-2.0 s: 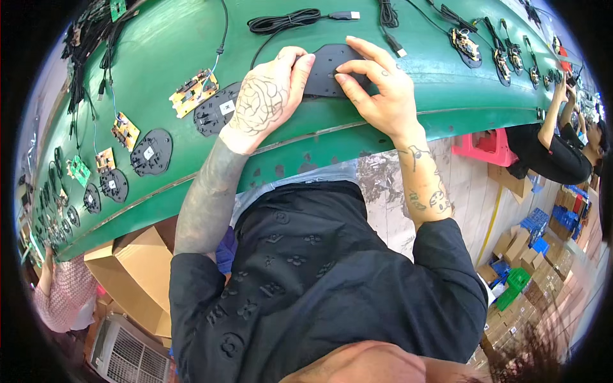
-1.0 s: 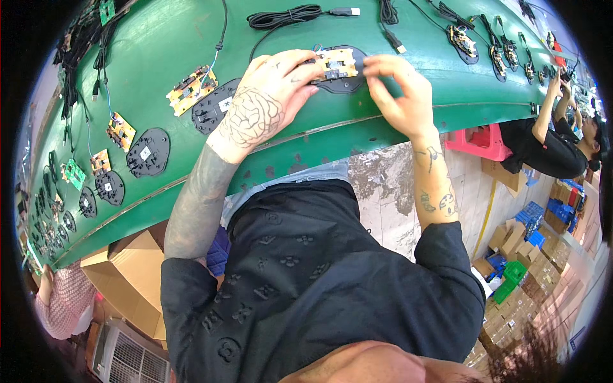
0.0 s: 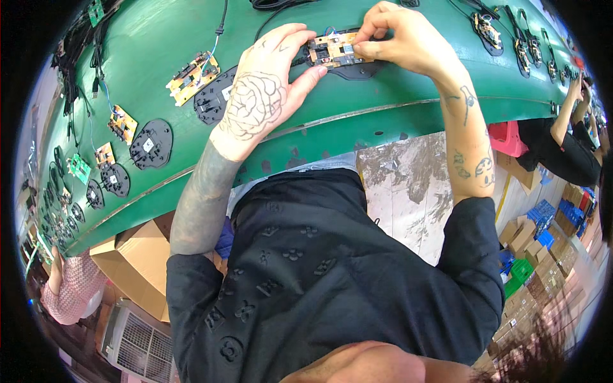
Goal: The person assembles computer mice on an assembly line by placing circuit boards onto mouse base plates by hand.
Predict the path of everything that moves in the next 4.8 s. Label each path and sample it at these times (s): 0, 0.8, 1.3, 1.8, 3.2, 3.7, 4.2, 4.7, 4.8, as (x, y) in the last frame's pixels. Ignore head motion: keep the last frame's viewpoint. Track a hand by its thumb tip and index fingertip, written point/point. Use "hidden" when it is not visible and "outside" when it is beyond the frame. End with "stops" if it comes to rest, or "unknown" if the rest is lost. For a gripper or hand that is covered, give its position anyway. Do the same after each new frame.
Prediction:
black mouse base plate: (351, 59) (348, 55) (347, 56) (341, 65) (386, 22) stops
wired mouse circuit board: (337, 50) (338, 52) (339, 52) (336, 50) (379, 14) stops
wired mouse circuit board: (193, 78) (193, 78) (193, 78) (193, 78) (214, 38) (160, 78) (215, 45) (211, 49) (212, 49)
left hand: (321, 68)/(311, 37) (292, 64)/(292, 56) (301, 59)/(299, 54) (304, 61)/(303, 49) (213, 77)/(181, 29) (204, 75)/(170, 58) (201, 96)/(194, 100) (209, 95)/(200, 87) (208, 96)/(204, 81)
right hand: (364, 46)/(366, 39) (337, 68)/(327, 42) (339, 65)/(326, 40) (332, 66)/(323, 44) outside/(243, 20) (194, 66)/(173, 33) (228, 56)/(227, 23) stops

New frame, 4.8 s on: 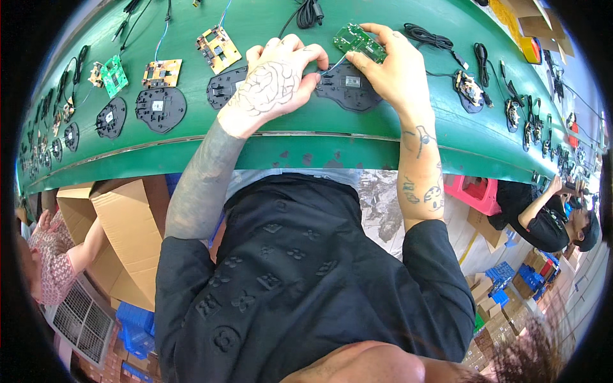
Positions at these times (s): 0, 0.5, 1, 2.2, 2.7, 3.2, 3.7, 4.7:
black mouse base plate: (349, 86) (351, 87) (351, 85) (354, 92) (355, 92) (361, 88) (360, 88) hidden
wired mouse circuit board: (360, 44) (360, 58) (348, 79) (347, 85) (349, 84) (355, 83) (354, 83) hidden
left hand: (314, 77)/(319, 62) (312, 74)/(331, 63) (313, 78)/(335, 60) (333, 94)/(335, 66) (319, 83)/(325, 63) (315, 76)/(318, 69) (321, 76)/(325, 72) (237, 115)/(226, 86)
right hand: (351, 53)/(364, 27) (375, 71)/(369, 48) (371, 103)/(344, 90) (374, 94)/(376, 79) (365, 90)/(370, 79) (350, 95)/(354, 72) (345, 93)/(348, 72) (230, 61)/(260, 36)

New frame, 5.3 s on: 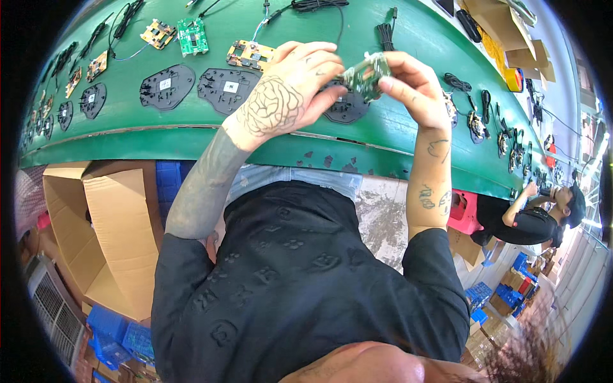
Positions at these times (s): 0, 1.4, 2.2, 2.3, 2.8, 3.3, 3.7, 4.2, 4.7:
wired mouse circuit board: (364, 76) (351, 68) (353, 78) (354, 76) (350, 71) (339, 94) (334, 100) stops
left hand: (333, 91)/(349, 68) (314, 89)/(307, 84) (307, 95)/(300, 88) (307, 96)/(302, 88) (309, 95)/(322, 85) (305, 91)/(320, 82) (307, 91)/(324, 78) (298, 102)/(317, 88) (319, 112)/(325, 87)
right hand: (380, 82)/(368, 61) (353, 63)/(344, 54) (342, 88)/(348, 70) (340, 78)/(353, 66) (339, 76)/(356, 57) (351, 111)/(350, 95) (349, 119)/(338, 108) (357, 122)/(336, 110) (355, 118)/(339, 107)

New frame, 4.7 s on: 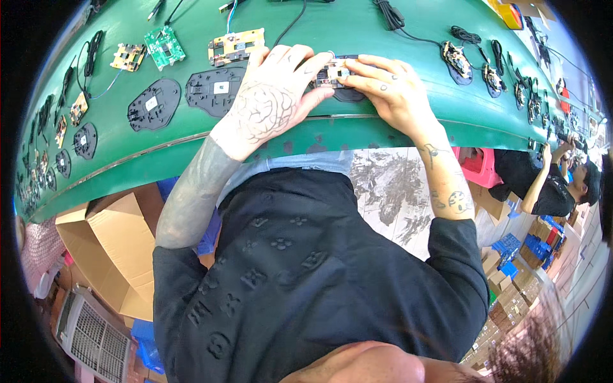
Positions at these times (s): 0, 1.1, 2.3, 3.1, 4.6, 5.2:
black mouse base plate: (345, 79) (353, 76) (358, 76) (370, 44) (354, 37) (338, 46)
wired mouse circuit board: (336, 74) (345, 69) (352, 69) hidden hidden hidden
left hand: (324, 89)/(325, 61) (333, 79)/(328, 54) (338, 82)/(340, 52) (345, 19)/(340, 21) (320, 15)/(322, 24) (315, 21)/(310, 35)
right hand: (364, 88)/(344, 80) (363, 73)/(366, 64) (371, 73)/(372, 64) (374, 70)/(386, 54) (330, 71)/(361, 37) (353, 48)/(357, 43)

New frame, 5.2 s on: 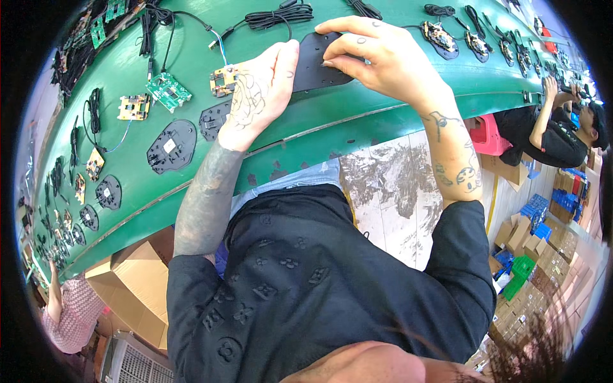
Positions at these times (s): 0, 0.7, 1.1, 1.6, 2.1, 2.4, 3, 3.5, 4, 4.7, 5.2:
black mouse base plate: (321, 61) (313, 80) (343, 87) (340, 86) (337, 86) (336, 87) (341, 80) (341, 80) (343, 82) (363, 56) (383, 56)
wired mouse circuit board: hidden hidden (337, 81) (333, 80) (329, 80) (326, 82) (335, 76) (334, 76) (336, 77) (369, 47) (387, 48)
black mouse base plate: (171, 146) (171, 146) (171, 146) (171, 146) (171, 146) (171, 146) (171, 146) (171, 146) (171, 146) (171, 146) (149, 162)
left hand: (295, 45)/(294, 58) (303, 54)/(300, 63) (314, 104)/(333, 84) (320, 98)/(328, 85) (319, 97)/(329, 82) (292, 87)/(291, 75) (302, 79)/(303, 71) (299, 75)/(301, 69) (307, 73)/(306, 68) (206, 129)/(161, 105) (159, 154)/(118, 151)
right hand: (334, 60)/(335, 55) (328, 76)/(326, 59) (373, 80)/(381, 67) (349, 85)/(350, 73) (351, 82)/(352, 75) (350, 83)/(354, 73) (333, 91)/(334, 74) (332, 90)/(334, 74) (333, 87)/(333, 69) (333, 62)/(331, 41) (250, 143)/(240, 101)

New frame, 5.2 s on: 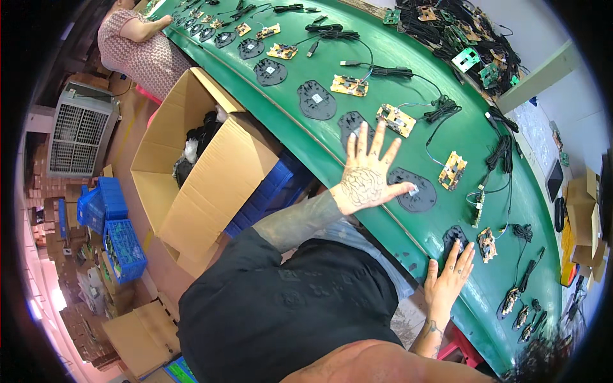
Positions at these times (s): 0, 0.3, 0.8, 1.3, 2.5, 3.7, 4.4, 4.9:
black mouse base plate: (455, 243) (442, 221) (439, 227) (450, 241) (454, 246) (454, 248) (457, 244) (460, 253)
wired mouse circuit board: (487, 245) (487, 245) (490, 256) (475, 184) (492, 194) (482, 230) (485, 225) (490, 236)
black mouse base plate: (413, 191) (396, 171) (400, 178) (405, 184) stops
wired mouse circuit board: (477, 206) (477, 206) (477, 206) (470, 173) (453, 90) stops
black mouse base plate: (355, 132) (339, 121) (344, 129) (343, 137) stops
left hand: (410, 189)/(397, 136) (391, 170)/(375, 119) (388, 171)/(387, 133) (426, 238)/(445, 222) (434, 248)/(458, 226) (444, 224)/(443, 217) (448, 222)/(457, 219) (450, 237)/(460, 239)
right hand: (432, 258)/(459, 240) (414, 236)/(445, 215) (479, 260)/(499, 252) (466, 188)/(477, 172) (506, 194)/(492, 182) (480, 231)/(486, 220) (461, 244)/(467, 242) (485, 243)/(494, 239)

